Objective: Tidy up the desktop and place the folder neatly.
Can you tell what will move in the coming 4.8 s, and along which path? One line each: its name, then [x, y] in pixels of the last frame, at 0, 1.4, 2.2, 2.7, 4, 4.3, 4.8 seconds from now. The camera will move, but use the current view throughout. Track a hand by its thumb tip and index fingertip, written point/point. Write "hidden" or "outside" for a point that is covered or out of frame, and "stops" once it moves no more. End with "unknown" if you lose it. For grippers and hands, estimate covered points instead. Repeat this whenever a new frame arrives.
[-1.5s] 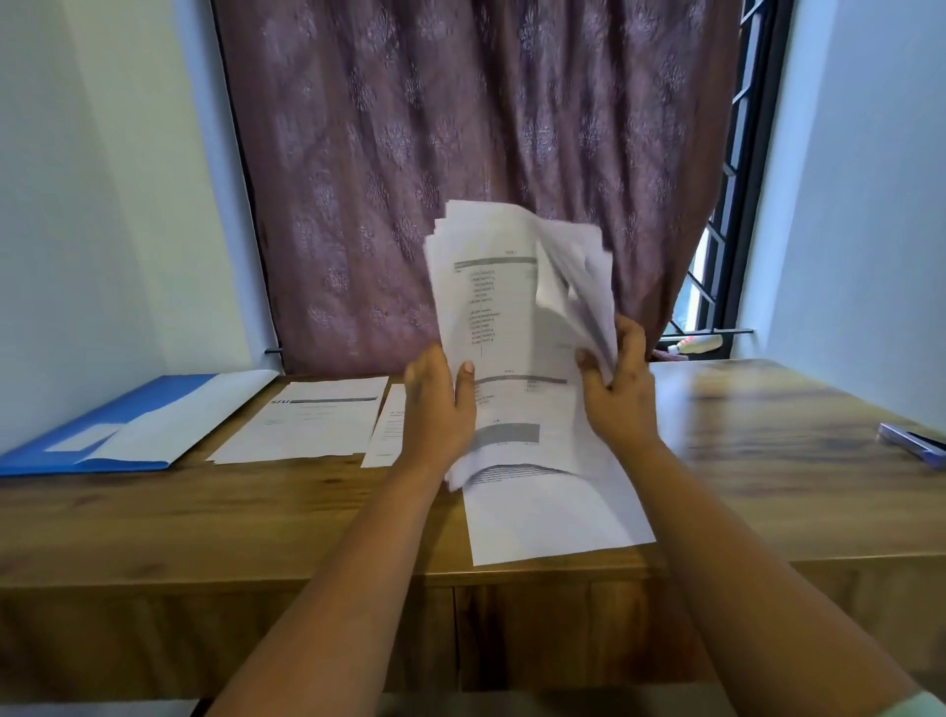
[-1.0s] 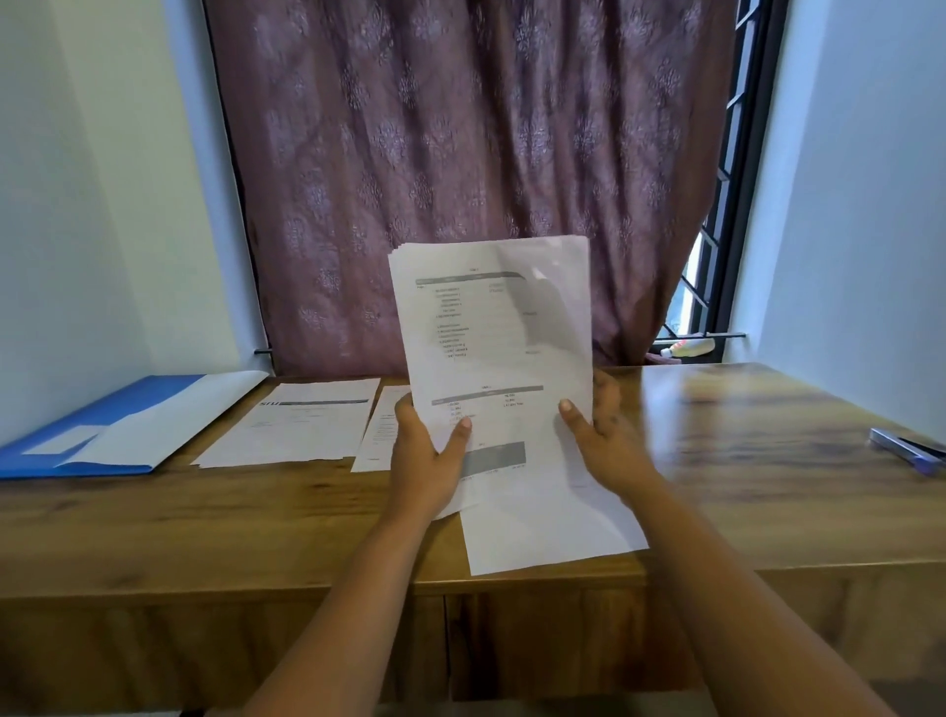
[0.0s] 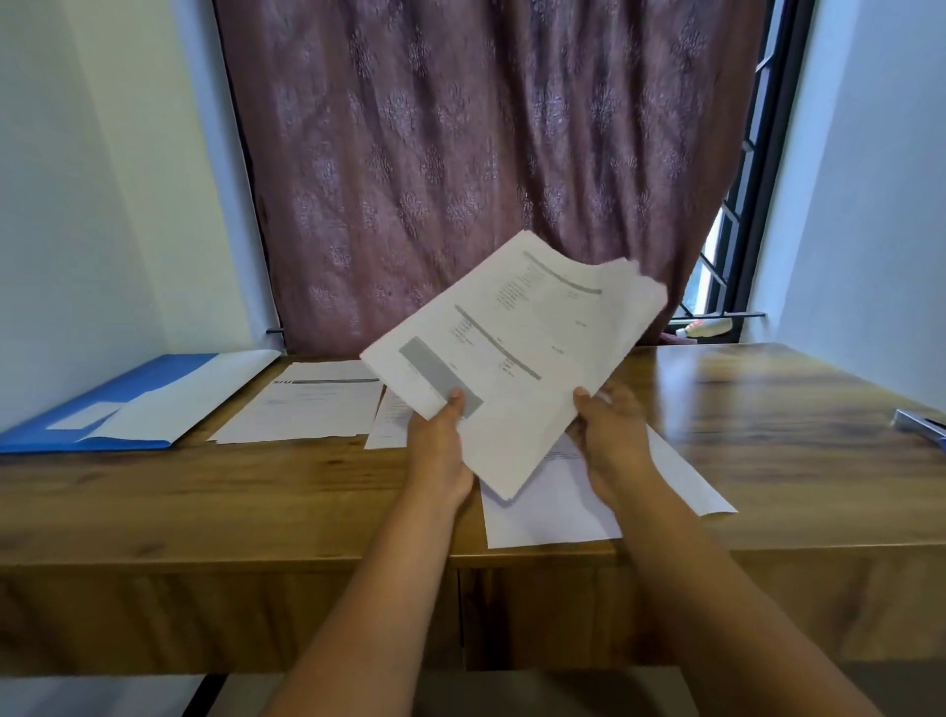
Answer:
paper stack with printed tables: [513, 355] [626, 324] [642, 378] [631, 390] stops
sheet headed 'Important technology': [544, 491] [544, 491] [553, 489] [498, 457] [389, 431] [387, 427] [350, 441]
sheet with a short paragraph: [687, 480] [687, 480] [687, 480] [632, 481] [498, 371] [536, 318] [437, 397]
left hand: [468, 391]/[459, 376] [594, 353]/[604, 346] [563, 413]/[556, 387] [494, 374]/[500, 358] [344, 388]/[347, 386] [340, 391]/[344, 393] [339, 378]/[355, 384]
right hand: [575, 388]/[582, 373] [655, 372]/[645, 349] [674, 387]/[685, 360] [568, 358]/[570, 345] [523, 345]/[528, 354] [584, 325]/[588, 337] [482, 368]/[495, 379]

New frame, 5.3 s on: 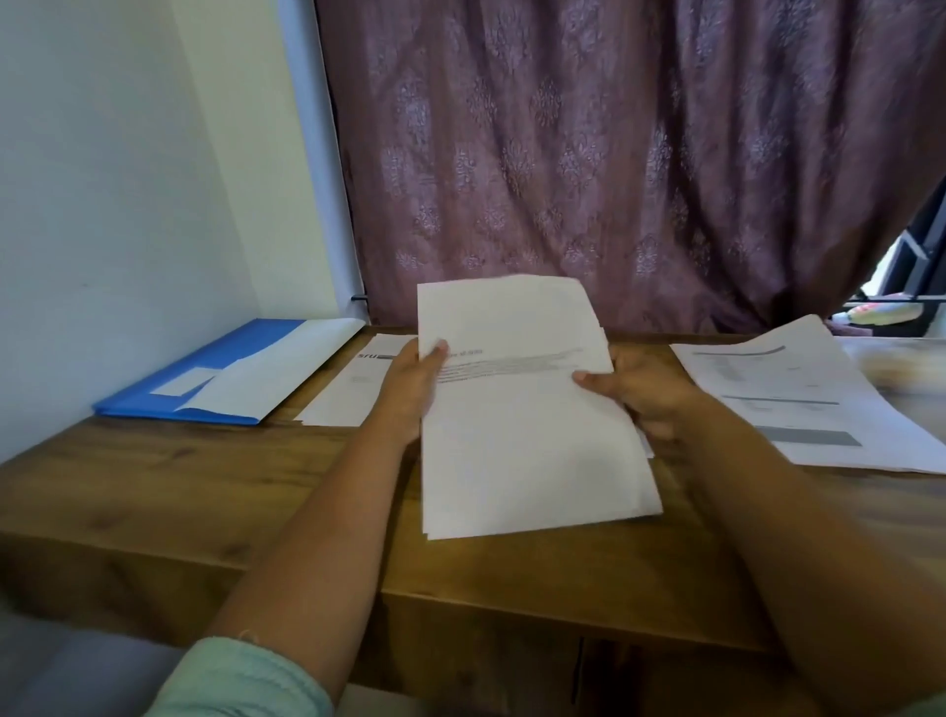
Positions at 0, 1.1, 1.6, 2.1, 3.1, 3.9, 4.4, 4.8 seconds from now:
sheet with a short paragraph: [525, 407] [580, 397] [578, 393] [575, 390] hidden hidden hidden hidden
paper stack with 'sru' cover: [352, 384] [352, 384] [385, 380] [368, 380] [487, 369] [577, 340] [595, 379] [607, 389]
left hand: [440, 343]/[451, 341] [467, 397]/[447, 384] [463, 380]/[432, 369] [431, 369]/[418, 345] [431, 331]/[424, 326] [481, 386]/[495, 375] [476, 436]/[482, 434] [558, 462]/[551, 438]
right hand: [572, 378]/[569, 368] [634, 392]/[635, 385] unknown

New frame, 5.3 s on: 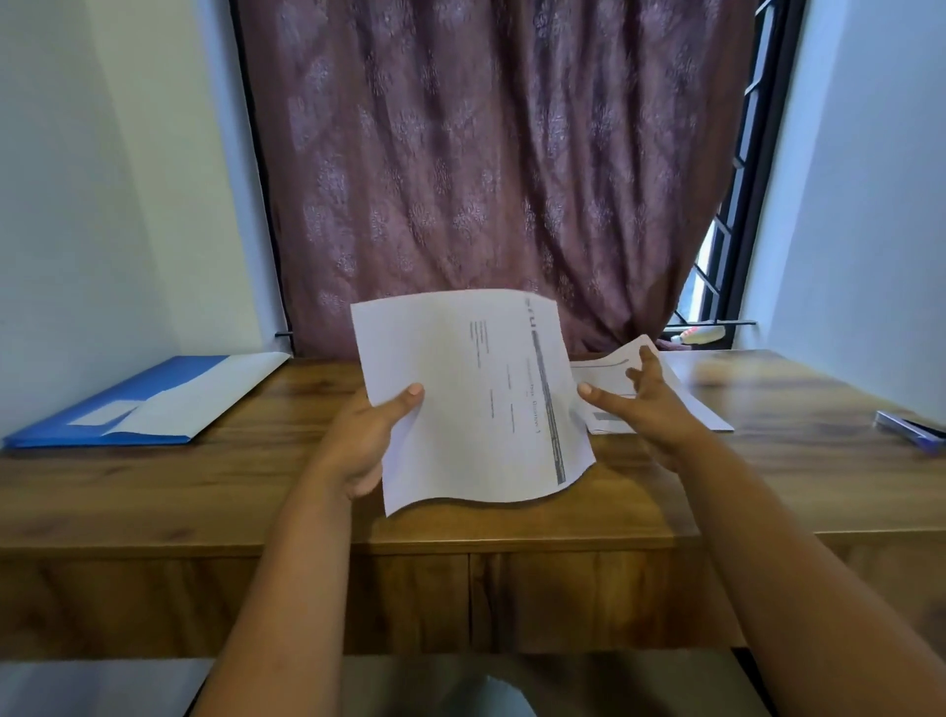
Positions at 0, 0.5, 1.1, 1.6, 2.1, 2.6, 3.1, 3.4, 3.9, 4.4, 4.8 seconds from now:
paper stack with 'sru' cover: [470, 396] [524, 365] [537, 392] [539, 388] [533, 440] [539, 530] [604, 525] [688, 539] [682, 533] [630, 538] [584, 530]
blue and silver stapler: [911, 430] [911, 430] [911, 430] [911, 430] [911, 430] [911, 430] [911, 430] [911, 430] [846, 420] [715, 355] [631, 361]
left hand: [421, 382]/[425, 370] [407, 354]/[413, 340] [430, 422]/[429, 408] [424, 425]/[431, 417] [425, 432]/[411, 417] [543, 396]/[534, 411] [584, 409]/[596, 415] [673, 424]/[682, 434] [672, 427]/[686, 429] [608, 410]/[620, 407] [562, 408]/[577, 406]
right hand: [578, 383]/[635, 344] [637, 359]/[635, 347] [645, 428]/[639, 417] [649, 426]/[642, 414] [652, 445]/[642, 443] [656, 463]/[641, 461] [766, 440]/[753, 435] [853, 435]/[864, 424] [831, 433]/[853, 438] [703, 361]/[694, 343] [628, 363]/[618, 350]

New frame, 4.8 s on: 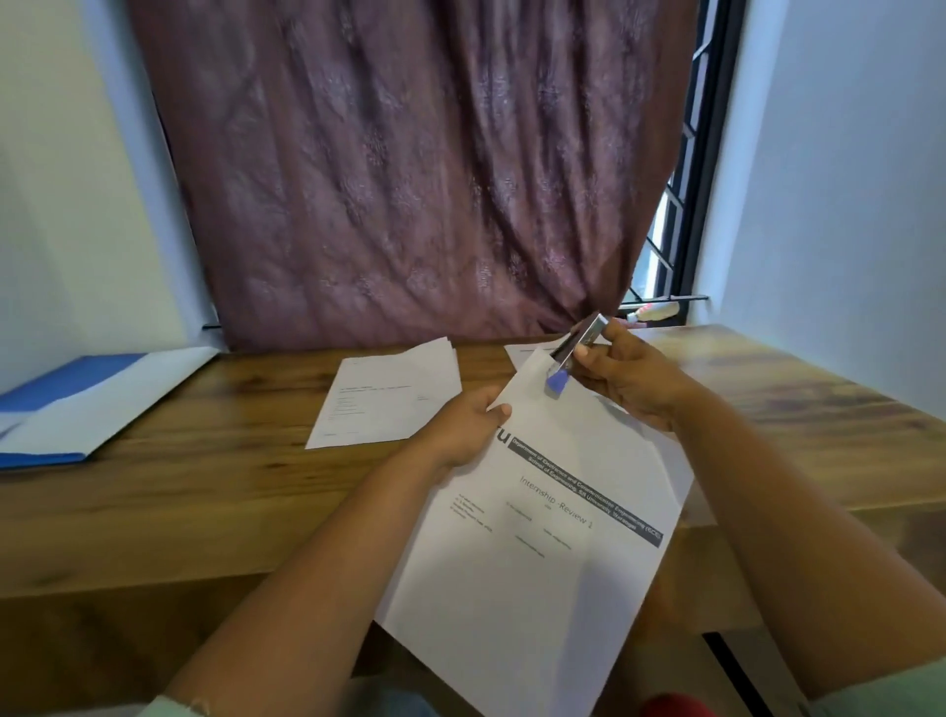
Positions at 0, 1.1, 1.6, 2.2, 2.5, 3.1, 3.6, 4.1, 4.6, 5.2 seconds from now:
paper stack with 'sru' cover: [532, 532] [527, 537] [436, 510] [315, 382] [219, 413] [228, 411] stops
paper stack with Turnitin cover: [387, 395] [387, 395] [387, 395] [387, 395] [387, 395] [387, 395] [397, 395] [410, 394] [407, 304] [416, 371]
blue and silver stapler: [575, 349] [614, 393] [604, 445] stops
left hand: [507, 401]/[523, 397] [497, 393]/[497, 398] [378, 366]/[386, 377] [255, 401]/[263, 406] [156, 444]/[135, 434] [202, 400]/[165, 381] [363, 402]/[334, 393] [387, 403]/[341, 383] [321, 307]/[332, 326] [344, 388]/[346, 373]
right hand: [574, 349]/[565, 334] [598, 381]/[599, 399] [569, 363]/[567, 382] [380, 399]/[384, 388] [273, 419]/[285, 406] [330, 350]/[357, 340] [431, 395]/[452, 384] [450, 378]/[460, 377] [475, 291]/[482, 280] [481, 394]/[490, 373]

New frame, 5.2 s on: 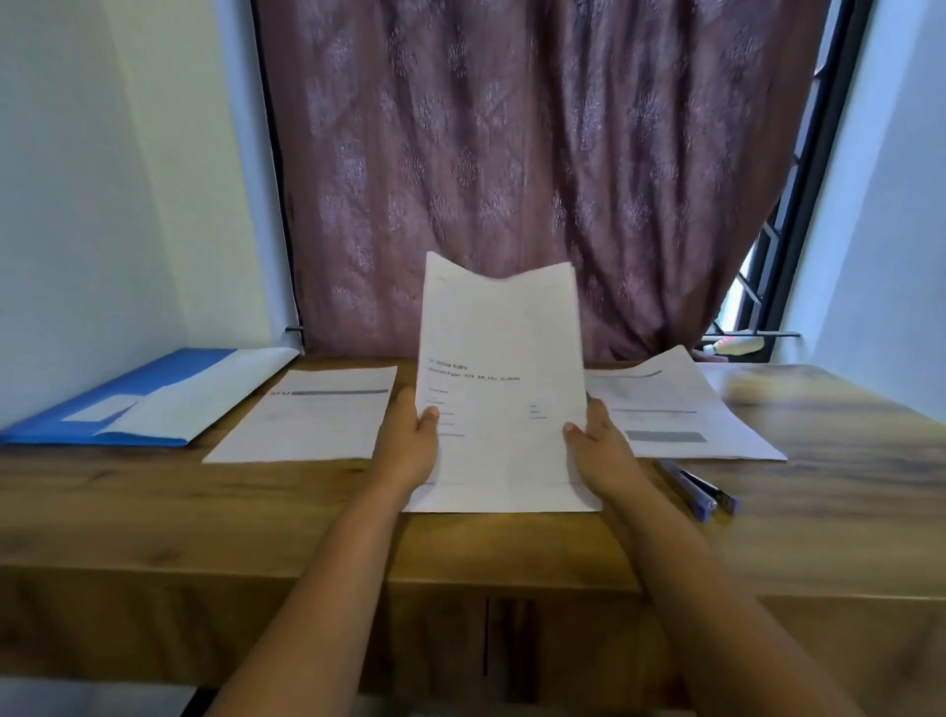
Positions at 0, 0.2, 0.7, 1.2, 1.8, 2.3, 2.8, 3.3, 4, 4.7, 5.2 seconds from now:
paper stack with Turnitin cover: [503, 392] [492, 470] [497, 509] [503, 516] [503, 515] [502, 510] [501, 516] stops
left hand: [433, 403]/[433, 388] [426, 458]/[429, 442] [495, 444]/[485, 403] [540, 452]/[506, 414] [538, 452]/[513, 390] [521, 443]/[525, 432] [509, 444]/[523, 433] [523, 448]/[520, 398] [512, 452]/[517, 436] [516, 453]/[513, 436] [522, 446]/[519, 419]
right hand: [567, 422]/[574, 401] [555, 425]/[558, 419] [557, 466]/[566, 425] [551, 413]/[558, 411] [552, 403]/[551, 404] [556, 397]/[564, 400] [551, 432]/[551, 416] [556, 405]/[557, 406] [550, 418]/[558, 415] [572, 378]/[571, 387] [550, 413]/[560, 418]

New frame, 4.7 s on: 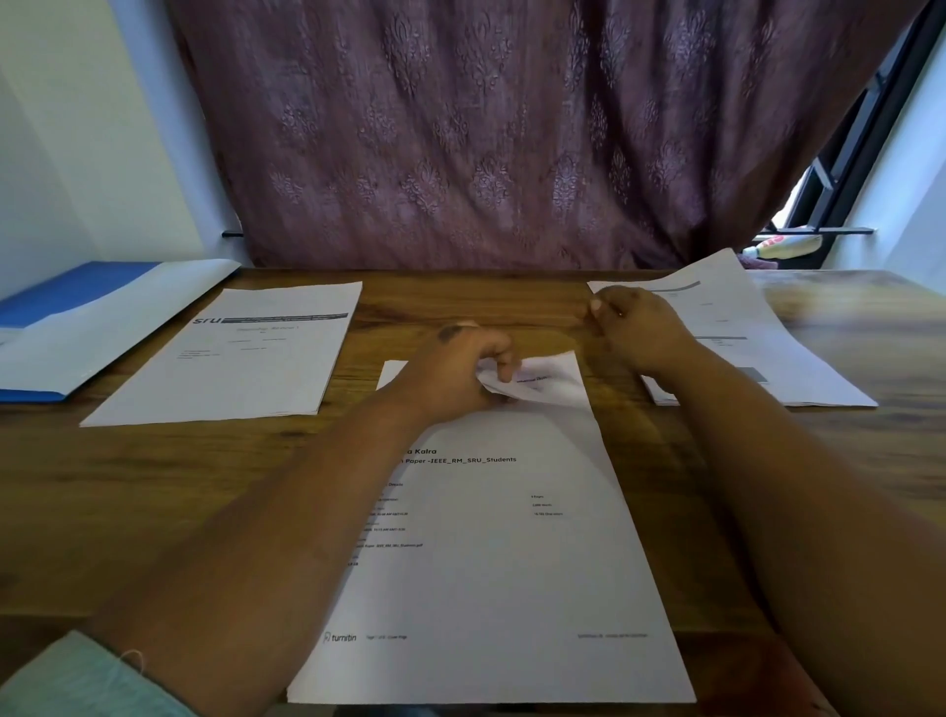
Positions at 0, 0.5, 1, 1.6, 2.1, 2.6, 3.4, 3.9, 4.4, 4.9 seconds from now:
left hand: [511, 401]/[507, 379] [519, 391]/[516, 354] [510, 399]/[516, 377] [521, 396]/[521, 336] [508, 402]/[507, 383] [514, 397]/[504, 372] [517, 397]/[498, 369] [523, 397]/[517, 332] [523, 397]/[514, 342] [518, 372]/[505, 337]
right hand: [590, 297]/[587, 308] [557, 344]/[571, 350] [577, 286]/[558, 321] [555, 344]/[564, 346] [592, 306]/[586, 317] [563, 350]/[579, 344] [558, 358]/[570, 349] [566, 321]/[551, 333] [558, 329]/[543, 336] [556, 326]/[533, 348]

